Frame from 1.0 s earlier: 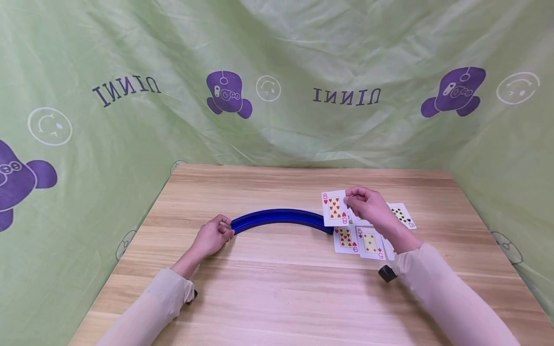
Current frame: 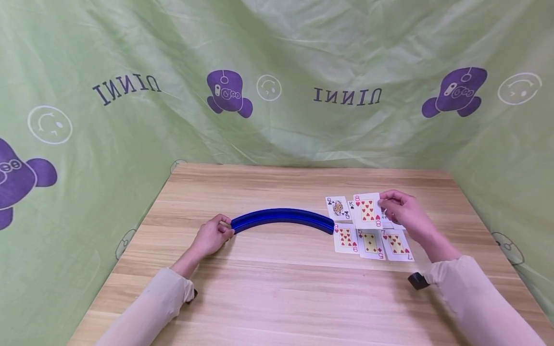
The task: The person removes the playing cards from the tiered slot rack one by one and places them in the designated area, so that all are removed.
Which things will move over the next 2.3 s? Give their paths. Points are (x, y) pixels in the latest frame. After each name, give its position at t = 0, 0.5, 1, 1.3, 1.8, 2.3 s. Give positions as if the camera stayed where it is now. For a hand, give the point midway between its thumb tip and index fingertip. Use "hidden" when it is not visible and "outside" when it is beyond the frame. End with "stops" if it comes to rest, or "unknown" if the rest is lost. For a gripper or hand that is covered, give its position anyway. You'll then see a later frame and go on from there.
eight of hearts playing card: (368, 210) (386, 215) (399, 222) (409, 226) (419, 234) hidden
right hand: (380, 202) (397, 207) (411, 214) (420, 216) (432, 223) unknown

